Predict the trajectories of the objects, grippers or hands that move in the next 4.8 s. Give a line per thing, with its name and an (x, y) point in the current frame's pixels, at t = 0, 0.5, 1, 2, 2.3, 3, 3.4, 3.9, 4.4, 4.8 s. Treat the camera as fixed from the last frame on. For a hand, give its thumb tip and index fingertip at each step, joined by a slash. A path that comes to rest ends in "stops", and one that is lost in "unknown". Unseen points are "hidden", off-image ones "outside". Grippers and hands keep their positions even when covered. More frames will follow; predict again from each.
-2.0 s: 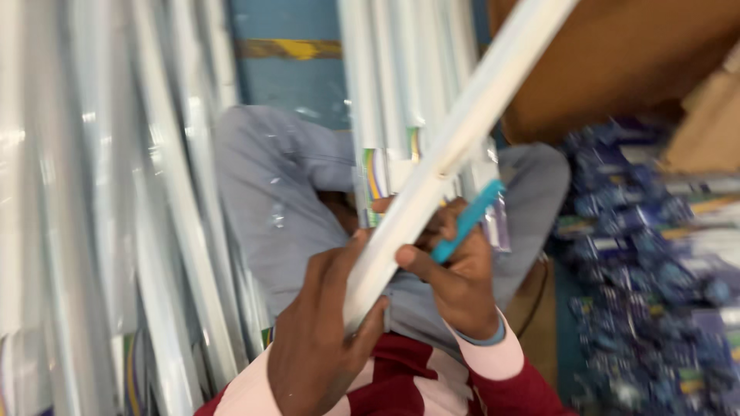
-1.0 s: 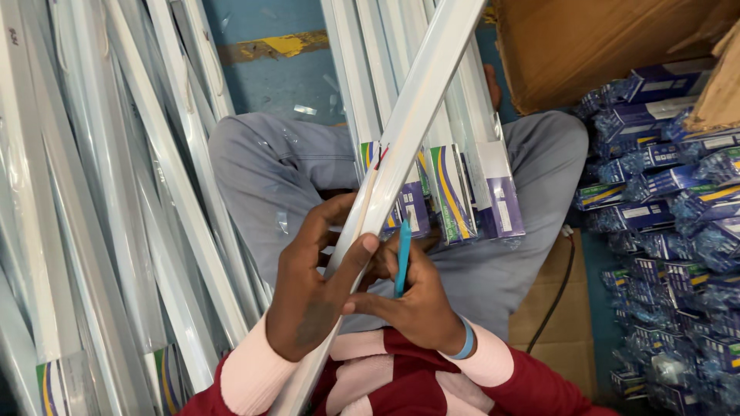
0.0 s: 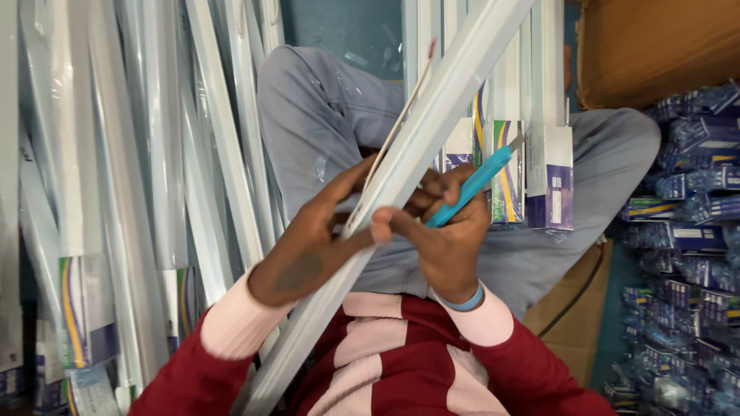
blue utility knife: (472, 185) (442, 214) (430, 216) (441, 196) (435, 185) (449, 195) (440, 187) (451, 153) (462, 147) (439, 192)
white tube light in plastic wrap: (393, 185) (357, 168) (375, 170) (375, 185) stops
left hand: (390, 227)/(385, 163) (348, 232)/(331, 182) (361, 233)/(349, 184) (367, 239)/(365, 189) (364, 239)/(364, 189) (365, 239)/(366, 191) stops
right hand: (385, 211)/(443, 193) (433, 219)/(433, 210) (423, 223)/(427, 202) (443, 203)/(444, 174) (435, 192)/(435, 163) (452, 202)/(451, 179) (424, 198)/(404, 188) (422, 159)/(418, 159) (451, 140)/(436, 148) (426, 201)/(413, 194)

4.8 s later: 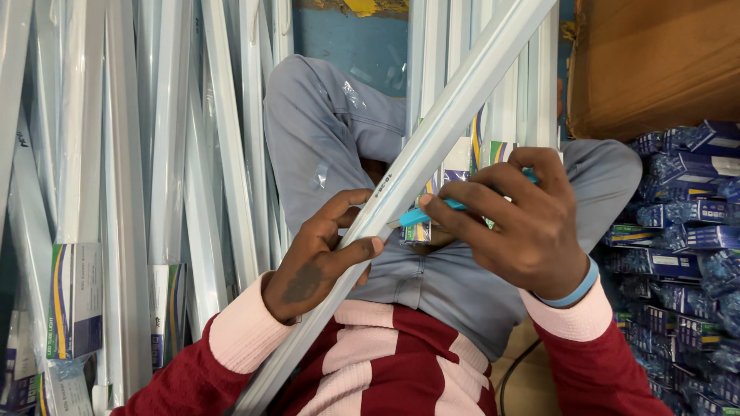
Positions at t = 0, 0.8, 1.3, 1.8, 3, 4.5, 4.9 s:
blue utility knife: (457, 202) (494, 164) (472, 191) (462, 204) (445, 167) (524, 109) (510, 106)
white tube light in plastic wrap: (391, 194) (393, 192) (394, 195) (396, 200) (390, 183) outside outside
left hand: (377, 245)/(384, 201) (374, 248)/(383, 206) (377, 249)/(384, 209) (380, 250)/(386, 210) (358, 162)/(363, 164) (247, 74)/(233, 59) (244, 136)/(201, 93)
right hand: (443, 210)/(431, 202) (470, 162)/(466, 160) (474, 195)/(477, 174) (469, 212)/(474, 193) (391, 176)/(423, 149) (495, 99)/(471, 100) (491, 108)/(490, 124)

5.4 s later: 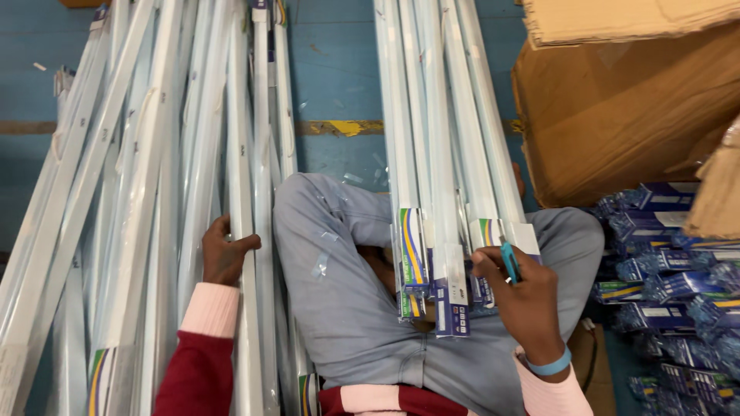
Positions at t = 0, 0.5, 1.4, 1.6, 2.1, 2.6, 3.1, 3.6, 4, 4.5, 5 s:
blue utility knife: (509, 260) (459, 269) (476, 231) (487, 240) (475, 279) (469, 310) (450, 306) (432, 307) (462, 274) (459, 267) (471, 284)
white tube light in plastic wrap: (240, 191) (328, 227) (443, 243) (438, 262) (402, 273) (409, 278) (397, 277) stops
left hand: (258, 239)/(242, 216) (315, 283)/(324, 245) (417, 353)/(399, 318) (411, 356)/(394, 314) (400, 301)/(409, 274) (406, 312)/(390, 272) (384, 287)/(392, 263) stops
right hand: (475, 257)/(476, 251) (421, 266)/(415, 248) (470, 232)/(437, 188) (468, 241)/(446, 209) (461, 292)/(466, 262) (463, 310)/(467, 296) (451, 312)/(456, 297) (440, 314)/(440, 301) (467, 281)/(472, 270) (464, 273)/(469, 264) (473, 289)/(464, 283)

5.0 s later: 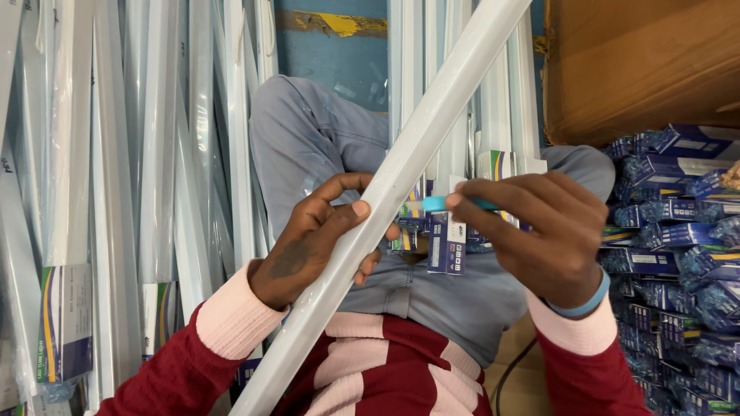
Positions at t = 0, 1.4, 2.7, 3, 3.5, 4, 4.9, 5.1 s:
blue utility knife: (468, 202) (444, 206) (472, 158) (475, 186) (439, 211) (482, 170) (420, 181) (415, 173)
white tube light in plastic wrap: (387, 192) (388, 188) (393, 193) (389, 195) (390, 193) (392, 197) (373, 194) (371, 190)
left hand: (365, 204)/(381, 182) (360, 202)/(380, 191) (359, 213)/(382, 201) (355, 204)/(381, 199) (356, 204)/(383, 197) (360, 208)/(386, 206) (335, 182)/(345, 166) (356, 200)/(365, 181)
right hand: (469, 209)/(461, 201) (463, 209)/(436, 200) (482, 156)/(460, 156) (469, 190)/(471, 186) (461, 206)/(437, 204) (475, 171)/(481, 167) (401, 187)/(416, 175) (409, 180)/(417, 167)

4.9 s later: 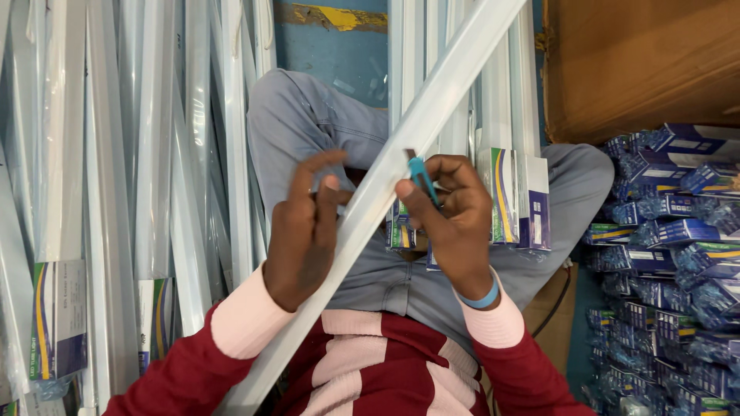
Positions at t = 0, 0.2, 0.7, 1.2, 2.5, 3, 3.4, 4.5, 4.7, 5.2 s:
blue utility knife: (423, 181) (418, 174) (448, 174) (416, 191) (446, 167) (430, 194) (423, 188) (412, 187) (385, 213) (373, 148)
white tube light in plastic wrap: (376, 194) (371, 189) (361, 201) (357, 200) (353, 196) (370, 182) (367, 172) (371, 166) (362, 166) (277, 114)
left hand: (337, 181)/(348, 165) (359, 200)/(367, 180) (371, 234)/(377, 175) (372, 231)/(376, 181) (372, 219)/(365, 176) (375, 210)/(378, 186) (367, 204)/(365, 181) (362, 179)/(352, 171) (358, 126)/(354, 119) (303, 187)/(283, 131)
right hand: (404, 187)/(419, 175) (412, 181)/(421, 168) (427, 172)/(411, 176) (405, 199)/(382, 196) (443, 164)/(452, 153) (396, 194)/(421, 190) (388, 191)/(403, 168) (370, 192)/(402, 148) (340, 221)/(371, 172) (341, 184)/(348, 105)

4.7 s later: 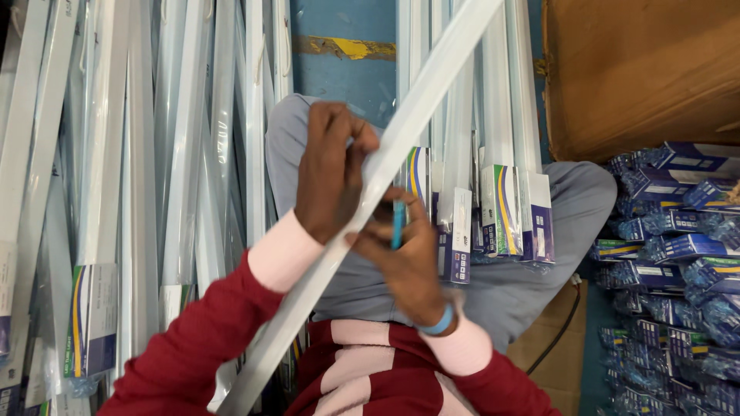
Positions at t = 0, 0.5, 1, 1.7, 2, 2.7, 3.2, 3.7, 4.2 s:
blue utility knife: (398, 224) (386, 163) (452, 134) (493, 193) (517, 203) (551, 264) (545, 262) (544, 191) (542, 139)
white tube light in plastic wrap: (459, 127) (459, 127) (459, 127) (459, 127) (459, 127) (456, 64) (450, 58) (463, 57) (459, 50)
white tube light in plastic wrap: (376, 179) (299, 134) (420, 80) (456, 92) (481, 85) (475, 104) (471, 101) (481, 82) (484, 73)
bundle of packaged tube lights: (472, 121) (472, 121) (472, 121) (472, 121) (472, 121) (494, 71) (484, 67) (493, 78) (489, 66)
left hand: (371, 143)/(368, 137) (320, 200)/(302, 150) outside (450, 194)/(437, 141) (445, 244)/(423, 168) (390, 218)/(395, 196) (384, 201)/(404, 188) (400, 131)/(433, 131) (410, 111)/(439, 117)
right hand: (355, 232)/(383, 186) (356, 196)/(362, 124) (403, 156)/(427, 99) (483, 199)/(493, 177) (494, 214)/(522, 188) (489, 263)/(536, 211) (491, 257)/(521, 207) (496, 185)/(510, 168) (503, 134)/(519, 112)

